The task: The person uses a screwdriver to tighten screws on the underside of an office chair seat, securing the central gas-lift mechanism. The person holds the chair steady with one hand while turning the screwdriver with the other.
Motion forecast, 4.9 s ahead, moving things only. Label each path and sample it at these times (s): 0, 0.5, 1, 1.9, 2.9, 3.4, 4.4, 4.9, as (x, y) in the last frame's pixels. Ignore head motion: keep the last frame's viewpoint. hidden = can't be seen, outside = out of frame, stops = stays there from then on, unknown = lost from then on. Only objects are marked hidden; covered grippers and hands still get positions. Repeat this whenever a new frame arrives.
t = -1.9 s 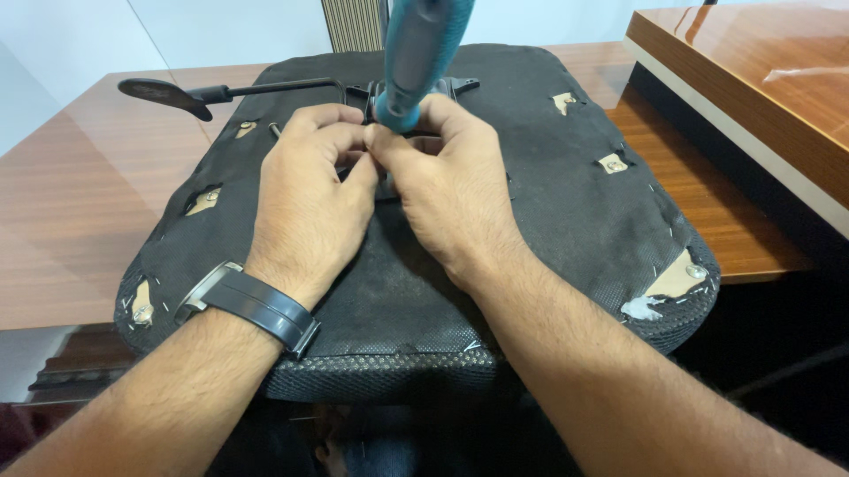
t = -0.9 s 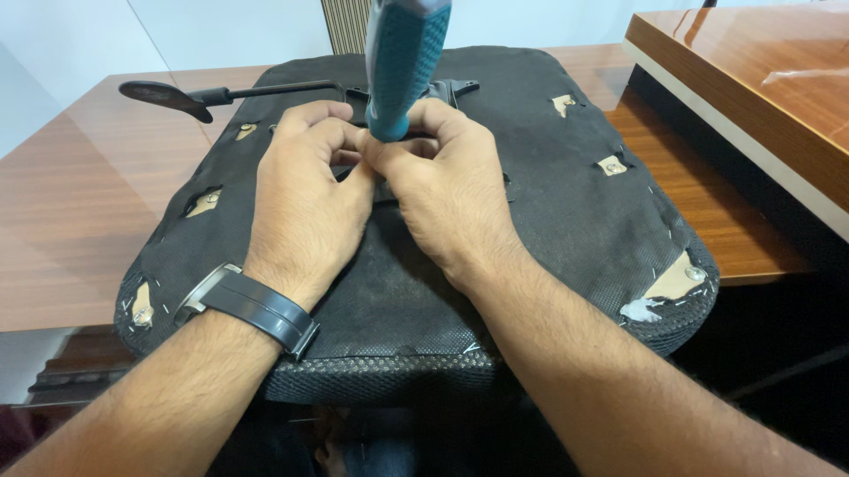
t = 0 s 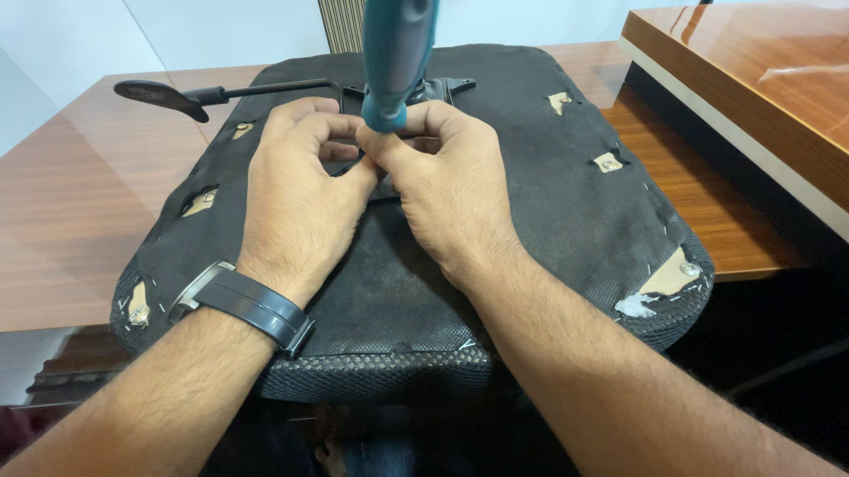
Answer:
teal and grey screwdriver: (390, 85) (383, 80) (377, 77) (373, 81) (390, 82) (385, 86) (385, 86) (392, 90)

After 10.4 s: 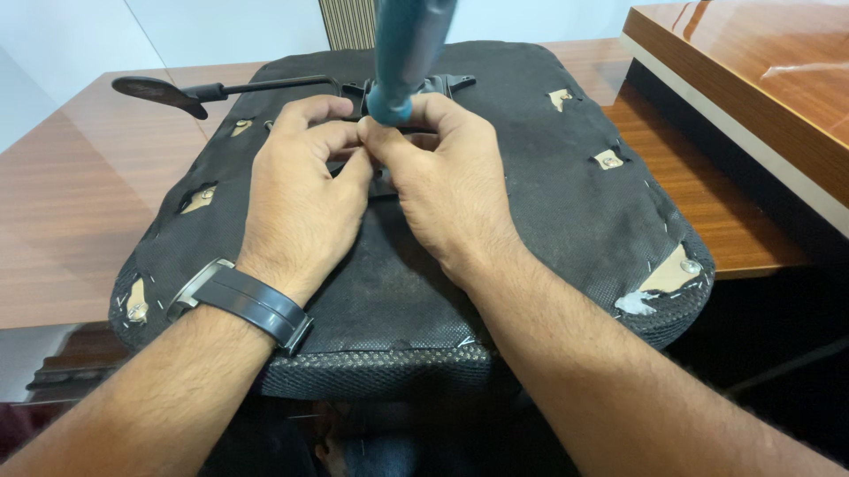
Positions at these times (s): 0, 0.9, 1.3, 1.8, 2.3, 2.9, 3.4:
teal and grey screwdriver: (399, 81) (391, 81) (388, 85) (412, 85) (400, 85) (388, 78) (369, 79)

